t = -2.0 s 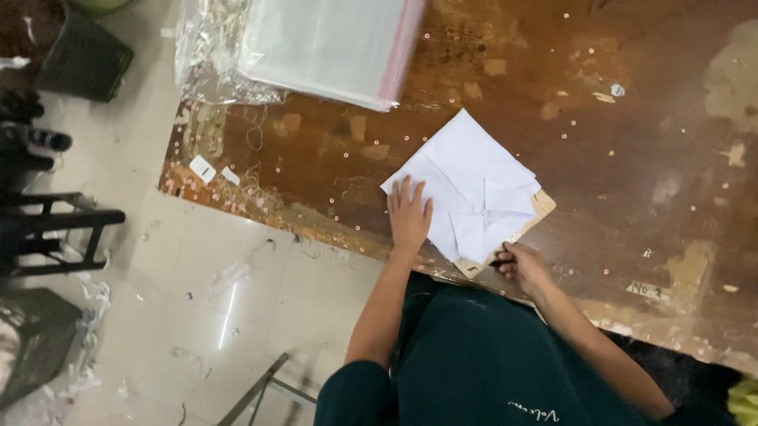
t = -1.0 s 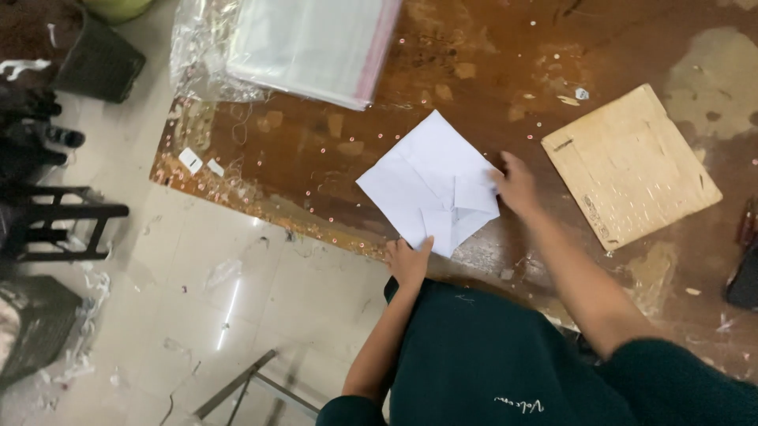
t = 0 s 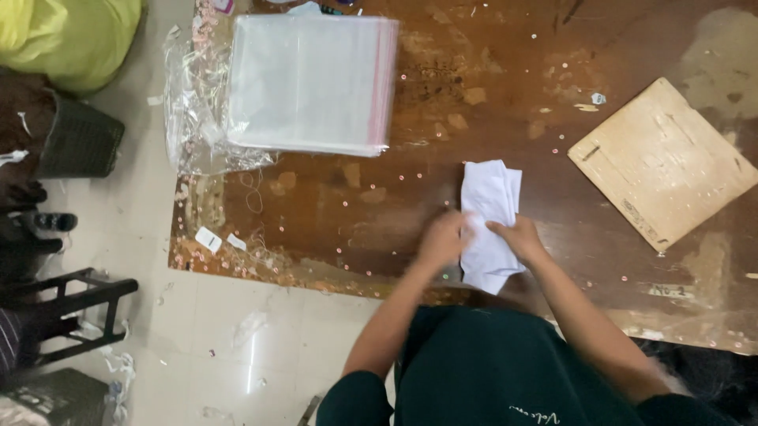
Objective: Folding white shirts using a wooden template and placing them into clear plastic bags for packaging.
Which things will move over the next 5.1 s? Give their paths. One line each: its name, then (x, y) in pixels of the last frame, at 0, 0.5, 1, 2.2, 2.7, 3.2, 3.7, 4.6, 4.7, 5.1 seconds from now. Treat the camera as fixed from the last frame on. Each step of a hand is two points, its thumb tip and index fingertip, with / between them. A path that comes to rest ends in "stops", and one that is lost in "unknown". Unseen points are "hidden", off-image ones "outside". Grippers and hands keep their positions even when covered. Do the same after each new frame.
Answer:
white shirt: (490, 225) (488, 221) (501, 227) (590, 279) (541, 288) (504, 223) (508, 229) (496, 219) (500, 209) (529, 221)
clear plastic bag: hidden (308, 79) (308, 81) (448, 215) (470, 217) (524, 224) (515, 228) (501, 222) (503, 218) (535, 223)
left hand: (475, 228)/(473, 214) (357, 127)/(355, 127) (365, 130)/(365, 135) (515, 255)/(516, 229) (511, 251)/(526, 246) (609, 317)/(619, 301) (557, 293)/(552, 266) (493, 264)/(465, 250) (517, 246)/(489, 224) (528, 280)/(506, 251)
right hand: (487, 226)/(498, 221) (484, 215)/(494, 222) (502, 225)/(511, 232) (593, 292)/(595, 277) (552, 307)/(544, 292) (529, 264)/(531, 253) (518, 269)/(524, 236) (539, 270)/(551, 238) (536, 261)/(542, 235) (542, 293)/(532, 285)

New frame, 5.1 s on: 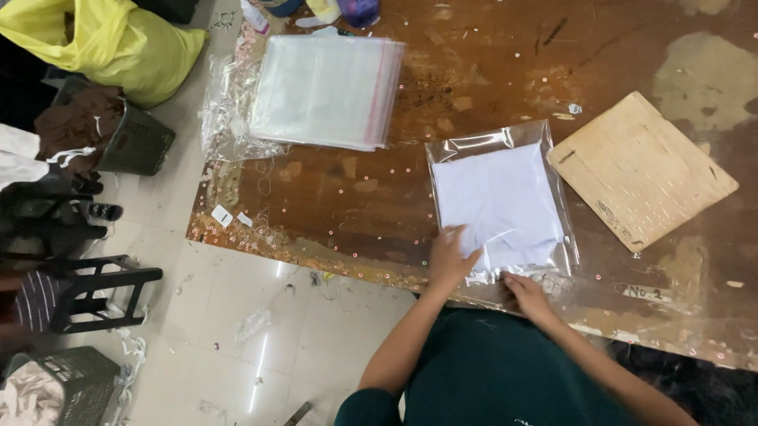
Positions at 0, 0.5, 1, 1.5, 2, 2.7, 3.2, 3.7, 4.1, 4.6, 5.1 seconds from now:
white shirt: (496, 207) (491, 170) (491, 171) (491, 171) (491, 171) (492, 199) (475, 197) outside hidden hidden hidden
clear plastic bag: (500, 207) (494, 199) (493, 191) (493, 194) (496, 188) (492, 202) (473, 196) outside hidden hidden hidden
left hand: (485, 253)/(468, 227) (449, 251)/(436, 228) (446, 262)/(444, 248) (444, 244)/(443, 244) (427, 261)/(446, 248) (439, 241)/(437, 234) (477, 277)/(479, 252) (438, 269)/(446, 248) (403, 297)/(393, 266) outside outside
right hand: (508, 277)/(502, 272) (519, 263)/(527, 238) (456, 261)/(451, 254) (503, 282)/(498, 278) (557, 267)/(556, 247) (527, 247)/(528, 235) (520, 230)/(533, 207) (638, 52)/(626, 51) (407, 272)/(402, 265) outside outside

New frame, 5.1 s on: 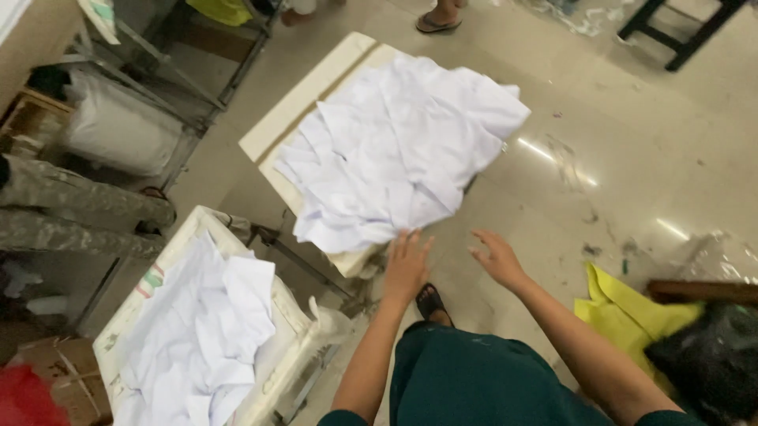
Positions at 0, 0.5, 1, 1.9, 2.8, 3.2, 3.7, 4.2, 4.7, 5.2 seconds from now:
white shirt: (400, 151) (399, 129) (410, 129) (414, 112) outside outside outside outside outside outside
left hand: (425, 267)/(431, 239) (383, 218)/(382, 198) (376, 201)/(380, 192) (379, 160)/(380, 165) outside outside outside outside outside outside
right hand: (473, 249)/(472, 230) (466, 158)/(465, 166) (474, 144)/(466, 141) (474, 142)/(455, 135) outside outside outside outside outside outside

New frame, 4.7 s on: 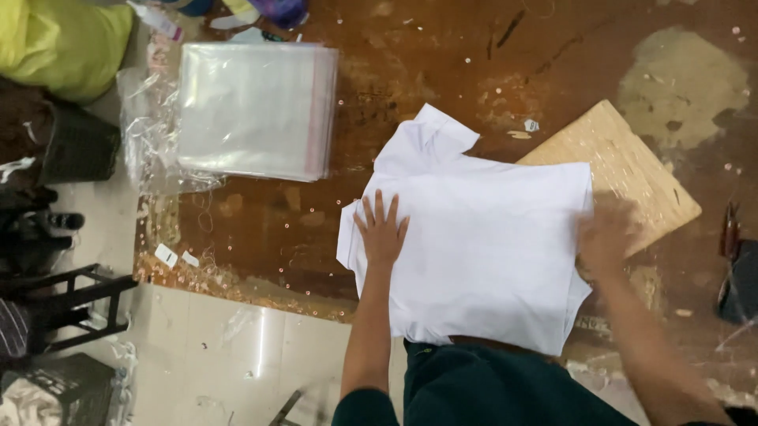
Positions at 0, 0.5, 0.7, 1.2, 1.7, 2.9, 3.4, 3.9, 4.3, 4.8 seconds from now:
wooden folding board: (616, 180) (611, 194) (552, 210) (425, 244) (401, 238) (391, 228) stops
white shirt: (471, 243) (471, 243) (471, 243) (471, 243) (471, 243) (483, 268) (485, 261) (477, 253) (477, 253) (482, 242)
left hand: (407, 222)/(396, 201) (395, 281)/(378, 262) (394, 287)/(379, 267) (319, 289)/(318, 275) (329, 277)/(317, 262) (388, 370)/(384, 352) (374, 286)/(371, 276) (397, 309)/(399, 284) (405, 300)/(406, 277) (406, 162)/(390, 143)
right hand: (581, 223)/(602, 199) (627, 209)/(696, 194) unknown

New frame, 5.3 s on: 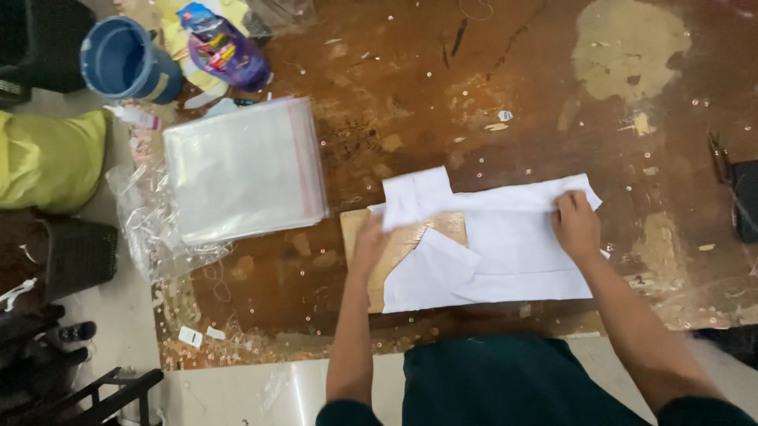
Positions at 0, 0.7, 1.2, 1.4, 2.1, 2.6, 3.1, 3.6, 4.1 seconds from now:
wooden folding board: (397, 248) (397, 248) (397, 248) (397, 248) (397, 248) (397, 248) (397, 248) (368, 245) (500, 282)
white shirt: (491, 245) (486, 254) (489, 258) (489, 258) (491, 250) (463, 265) (416, 268) (412, 279) (440, 275)
left hand: (391, 228)/(392, 223) (407, 254)/(406, 251) (421, 249)/(419, 233) (427, 244)/(417, 225) (589, 312)/(590, 287) (519, 309)/(526, 308) (390, 318)/(393, 316) (372, 329)/(371, 330) (455, 350)/(448, 339)
right hand: (558, 211)/(559, 203) (448, 220)/(451, 210) (467, 233)/(466, 212) (530, 222)/(540, 200) (577, 197)/(582, 184) (502, 198)/(492, 194) (391, 223)/(390, 221) (400, 231)/(401, 216) (492, 244)/(477, 241)

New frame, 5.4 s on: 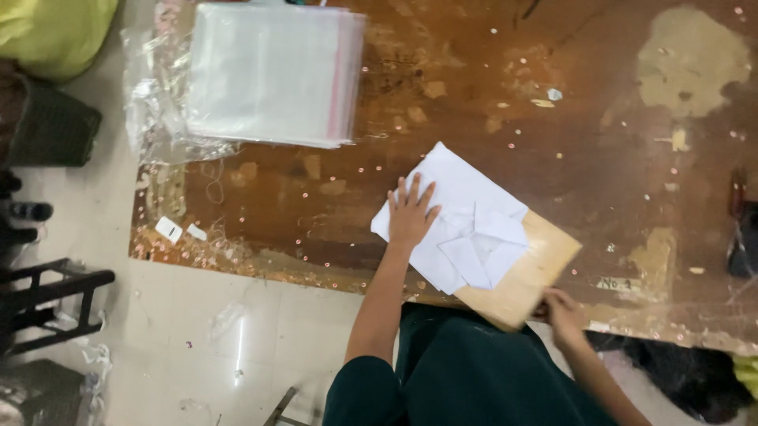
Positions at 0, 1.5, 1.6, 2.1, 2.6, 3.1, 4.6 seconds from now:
wooden folding board: (523, 270) (613, 149) stops
white shirt: (454, 220) (455, 213) (449, 217) (438, 190) (443, 188) (486, 206) (468, 225)
clear plastic bag: hidden hidden hidden hidden (263, 60) (399, 123) (455, 221)
left hand: (439, 206)/(434, 183) (430, 238)/(407, 214) (420, 240)/(399, 215) (430, 204)/(434, 195) (321, 119)/(320, 117) (390, 195)/(386, 197) (525, 295)/(538, 277)
right hand: (546, 293)/(542, 293) (491, 213)/(504, 191) (487, 216)/(503, 185) (436, 193)/(444, 198) (440, 186)/(447, 195) (487, 208)/(494, 216) (486, 264)/(491, 252)

